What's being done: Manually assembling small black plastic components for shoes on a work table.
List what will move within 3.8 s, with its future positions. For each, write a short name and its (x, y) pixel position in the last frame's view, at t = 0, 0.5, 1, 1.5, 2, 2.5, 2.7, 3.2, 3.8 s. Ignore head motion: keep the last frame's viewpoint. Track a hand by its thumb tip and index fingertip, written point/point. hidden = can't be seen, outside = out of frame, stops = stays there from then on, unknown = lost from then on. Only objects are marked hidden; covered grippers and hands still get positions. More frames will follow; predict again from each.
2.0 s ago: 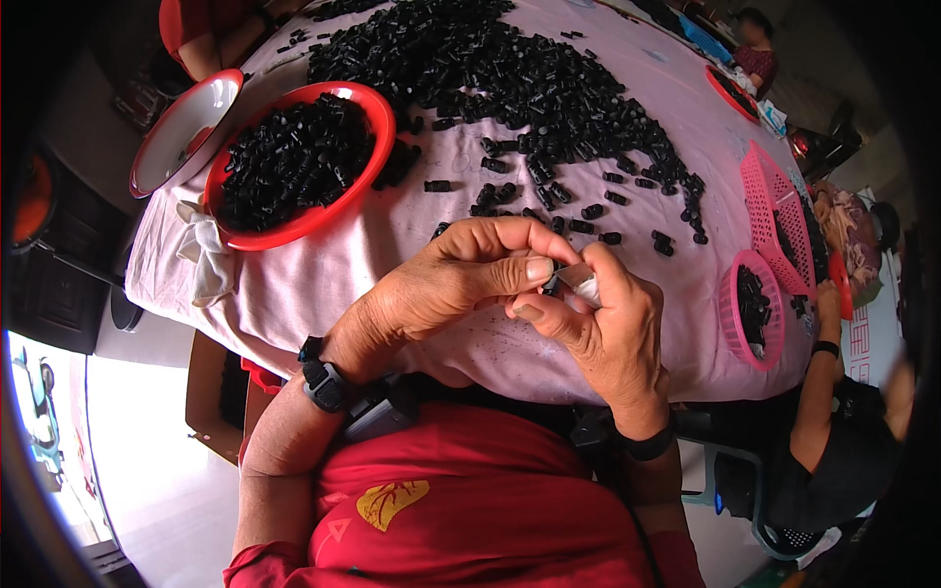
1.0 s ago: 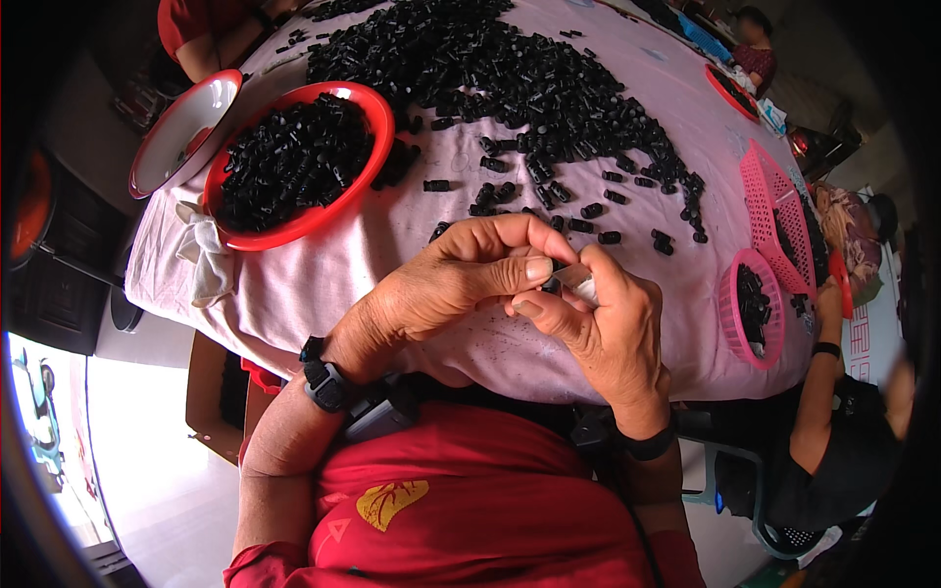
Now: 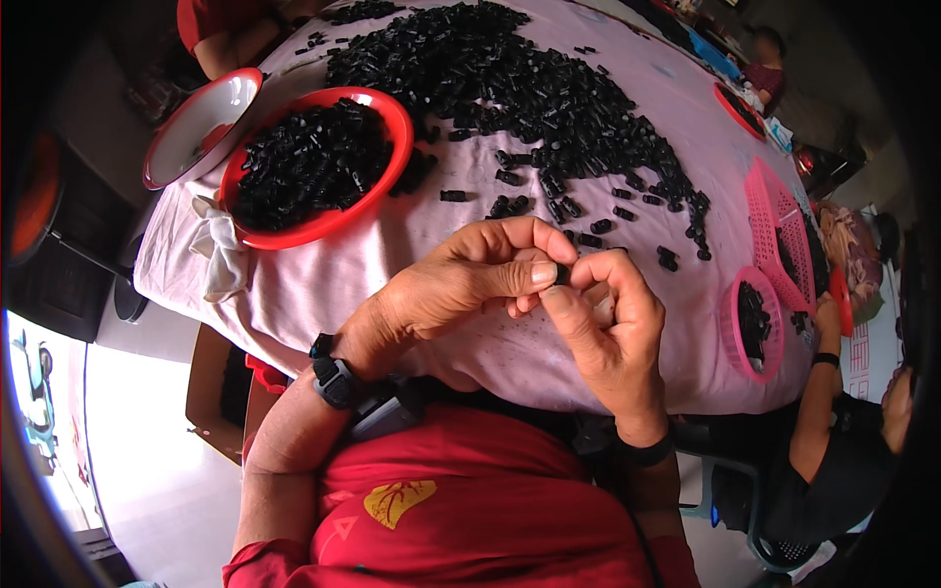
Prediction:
small blade with white-wrapped handle: (601, 304) (585, 292) (565, 270) (562, 287) (573, 288) (589, 295) (590, 292) (585, 300) (591, 306)
small black plastic clip: (562, 275) (435, 182) hidden hidden hidden hidden hidden hidden hidden
small black plastic clip: hidden (434, 246) (434, 246) (456, 245) (534, 271) (539, 264) (533, 264) (541, 283) (546, 277)
left hand: (551, 270)/(571, 262) (422, 161)/(438, 157) (363, 183)/(368, 164) (462, 242)/(461, 216) (535, 279)/(553, 266) (528, 256)/(548, 248) (526, 253)/(549, 247) (536, 274)/(569, 261) (541, 280)/(558, 259)
right hand: (547, 294)/(576, 282) (542, 284)/(556, 278) (544, 281)/(546, 276) (538, 295)/(546, 287) (533, 293)/(553, 272) (549, 289)/(561, 273) (551, 288)/(565, 272) (526, 309)/(566, 291) (528, 309)/(565, 288)

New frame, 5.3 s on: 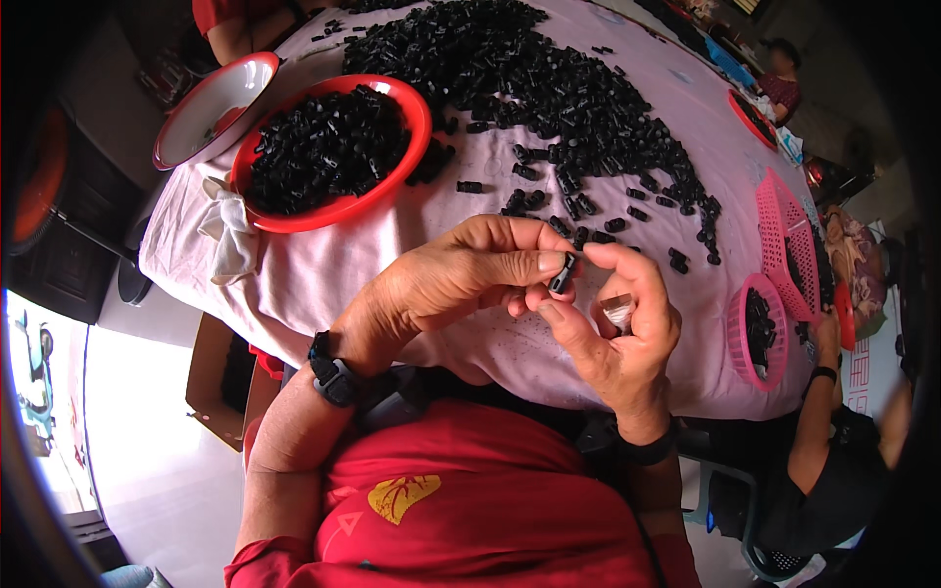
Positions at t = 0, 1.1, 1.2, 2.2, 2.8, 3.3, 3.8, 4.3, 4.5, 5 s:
small blade with white-wrapped handle: (617, 310) (596, 299) (597, 300) (593, 299) (622, 300) (624, 297) (632, 299) (602, 298) (613, 304) (638, 292)
left hand: (554, 256)/(570, 266) (561, 280)/(576, 276) (560, 279)/(575, 276) (560, 276)/(576, 272) (562, 268)/(577, 278) (558, 273)/(572, 284) (546, 253)/(571, 258) (554, 259)/(582, 261) (555, 254)/(574, 253) (554, 247)/(569, 254)
right hand: (550, 303)/(589, 247) (527, 313)/(588, 300) (528, 313)/(587, 300) (528, 313)/(582, 298) (576, 281)/(581, 265) (582, 273)/(581, 269) (585, 276)/(595, 278) (536, 304)/(585, 285) (552, 295)/(588, 278) (595, 269)/(598, 265)

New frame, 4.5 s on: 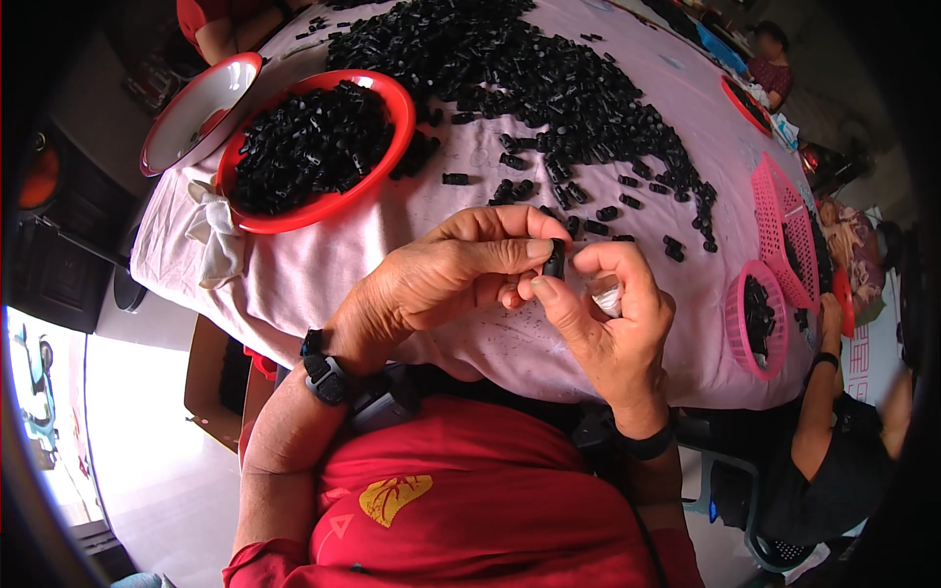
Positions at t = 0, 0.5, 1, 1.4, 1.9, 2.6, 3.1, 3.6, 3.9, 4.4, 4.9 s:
small blade with white-wrapped handle: (606, 295) (632, 282) (627, 281) (593, 284) (591, 282) (592, 282) (597, 285) (617, 288) (617, 292) (604, 293) (594, 281)
left hand: (543, 245)/(564, 243) (541, 237)/(558, 244) (545, 262)/(563, 261) (543, 255)/(564, 253) (548, 257)/(565, 251) (549, 260)/(567, 255) (549, 257)/(570, 253) (545, 251)/(566, 250) (539, 241)/(562, 245) (546, 237)/(566, 234) (553, 251)/(580, 253)
right hand: (541, 287)/(579, 269) (585, 260)/(589, 255) (580, 260)/(583, 253) (523, 296)/(577, 267) (522, 295)/(576, 259) (524, 294)/(579, 265) (524, 301)/(587, 282) (558, 277)/(590, 259) (571, 272)/(582, 243) (553, 274)/(580, 261) (525, 295)/(582, 271)

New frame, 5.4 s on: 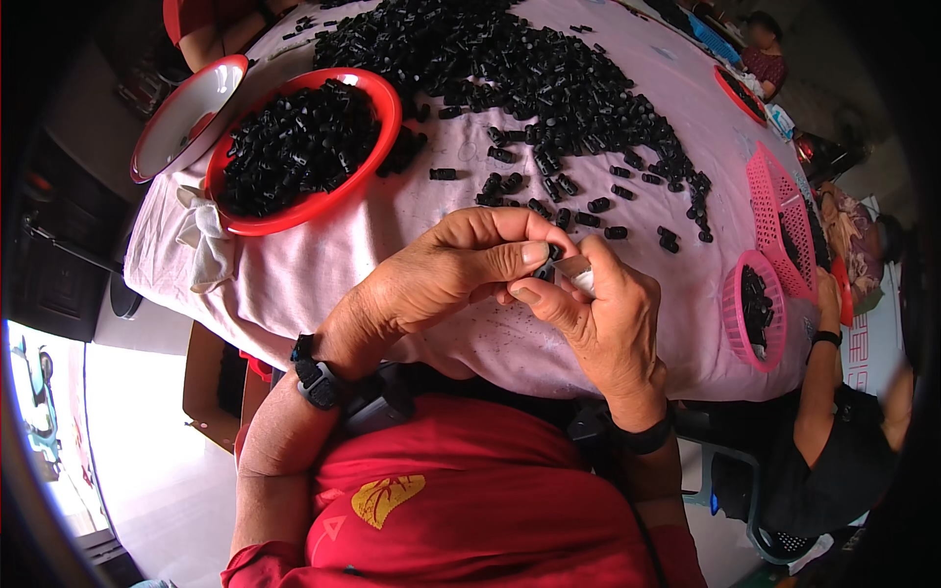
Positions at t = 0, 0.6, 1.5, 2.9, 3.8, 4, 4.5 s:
small blade with white-wrapped handle: (579, 276) (576, 279) (621, 262) (613, 291) (587, 275) stops
small black plastic clip: (547, 263) (548, 265) (562, 248) (545, 257) (552, 264) stops
left hand: (544, 249)/(571, 250) (543, 253)/(565, 258) (539, 232)/(560, 229) (529, 248)/(559, 239) stops
right hand: (516, 289)/(570, 264) (510, 297)/(569, 280) (573, 249)/(571, 258) (542, 285)/(580, 263) (513, 294)/(581, 270) stops

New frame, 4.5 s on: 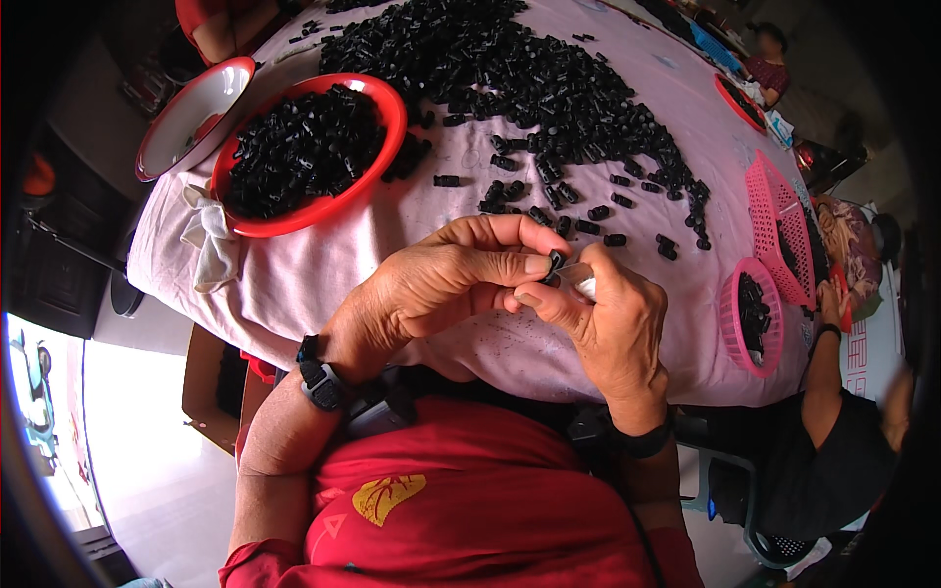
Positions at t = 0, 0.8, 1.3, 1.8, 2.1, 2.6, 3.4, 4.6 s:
small blade with white-wrapped handle: (582, 282) (578, 285) (619, 282) (616, 255) (616, 245) (593, 282) (595, 296) (610, 273)
small black plastic clip: hidden hidden hidden (450, 233) (458, 230) (539, 250) (538, 255) (551, 271)
left hand: (539, 262)/(560, 250) (539, 260)/(562, 247) (545, 270)/(562, 262) (338, 117)/(332, 101) (455, 240)/(456, 210) (516, 241)/(537, 231) (523, 242)/(549, 237) (538, 260)/(551, 261)
right hand: (514, 299)/(578, 282) (513, 302)/(576, 284) (569, 253)/(578, 247) (580, 247)/(586, 231) (592, 244)/(585, 242) (535, 280)/(555, 234) (528, 292)/(561, 267) (568, 252)/(577, 252)

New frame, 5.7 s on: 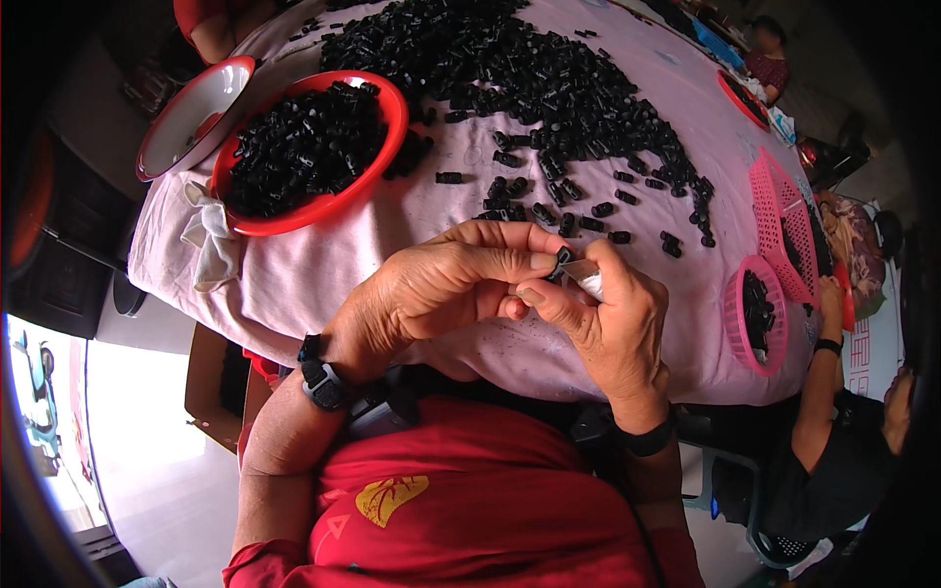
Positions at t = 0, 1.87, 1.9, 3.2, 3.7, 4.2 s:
small blade with white-wrapped handle: (588, 279) (614, 290) (615, 291) (594, 278) stops
right hand: (520, 295)/(580, 276) (543, 290)/(581, 266) (551, 284)/(580, 257) (524, 292)/(579, 270) (521, 295)/(573, 259) (527, 287)/(574, 268)

